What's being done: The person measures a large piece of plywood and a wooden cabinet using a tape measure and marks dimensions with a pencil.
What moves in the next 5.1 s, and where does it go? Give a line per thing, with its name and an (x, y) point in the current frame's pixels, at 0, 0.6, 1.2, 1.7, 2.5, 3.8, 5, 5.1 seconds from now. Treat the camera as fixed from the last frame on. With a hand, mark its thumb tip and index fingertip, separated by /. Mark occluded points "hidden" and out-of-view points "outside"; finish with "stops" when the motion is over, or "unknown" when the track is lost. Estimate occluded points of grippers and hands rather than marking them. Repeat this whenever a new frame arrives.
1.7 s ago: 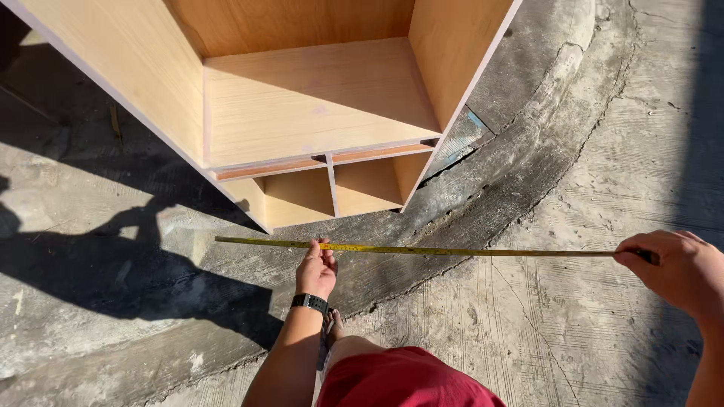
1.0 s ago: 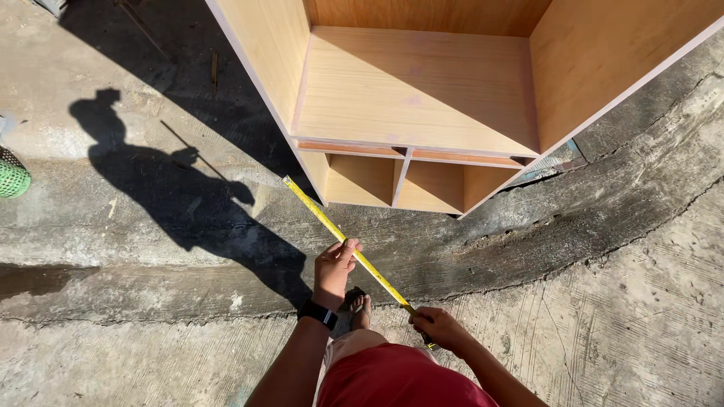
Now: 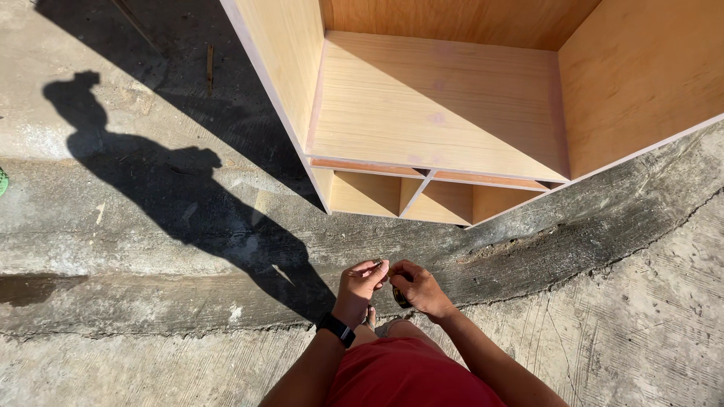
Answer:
yellow and black tape measure: (400, 296) (378, 257) (337, 196) (342, 171) (336, 161) stops
left hand: (392, 270)/(392, 271) (372, 233)/(371, 229) (337, 203)/(340, 204) (341, 180)/(348, 182) (336, 172)/(339, 183) stops
right hand: (393, 282)/(388, 282) (371, 248)/(367, 255) (358, 165)/(353, 163) (357, 162)/(356, 157) (334, 171)/(348, 158) (343, 166)/(349, 156) stops

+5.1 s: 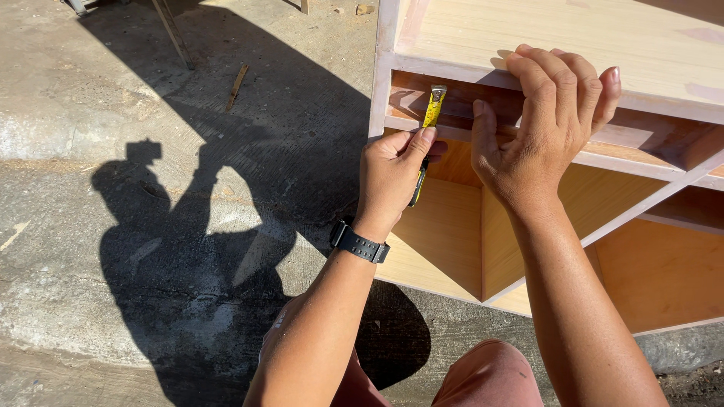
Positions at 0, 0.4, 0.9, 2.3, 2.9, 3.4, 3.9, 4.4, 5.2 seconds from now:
yellow and black tape measure: (432, 113) (436, 110) (443, 110) stops
left hand: (433, 137)/(429, 167) (434, 135)/(442, 146) (440, 135)/(442, 138) (442, 135)/(444, 132) (436, 141)/(441, 159) (437, 139)/(447, 149) (436, 140)/(445, 142) (433, 140)/(442, 151) (434, 137)/(440, 151)
right hand: (489, 105)/(509, 74) (482, 102)/(498, 73) (481, 106)/(490, 71) (454, 112)/(451, 126) (456, 108)/(457, 134) (482, 117)/(474, 131) (470, 124)/(460, 129) (462, 110)/(455, 123) (461, 113)/(452, 122)

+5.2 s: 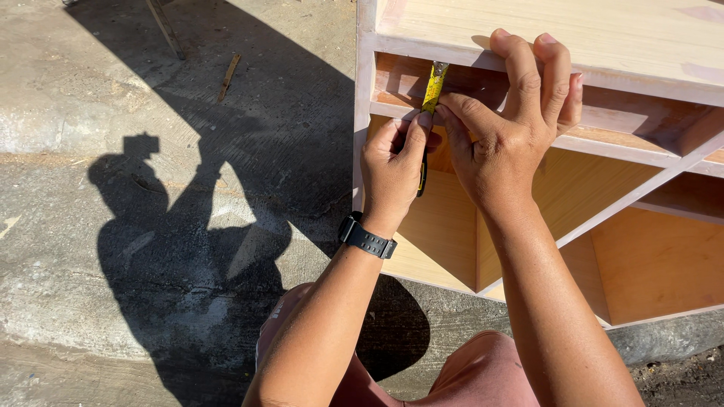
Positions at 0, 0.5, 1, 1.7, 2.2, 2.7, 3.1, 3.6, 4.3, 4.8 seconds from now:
right hand: (452, 99)/(442, 110) (455, 97)/(446, 110) (471, 77)/(455, 95) (459, 72)/(480, 78) (456, 65)/(478, 82) (458, 65)/(479, 80) (458, 65)/(478, 81) (458, 65)/(478, 81) (466, 62)/(480, 82) (466, 62)/(480, 82)

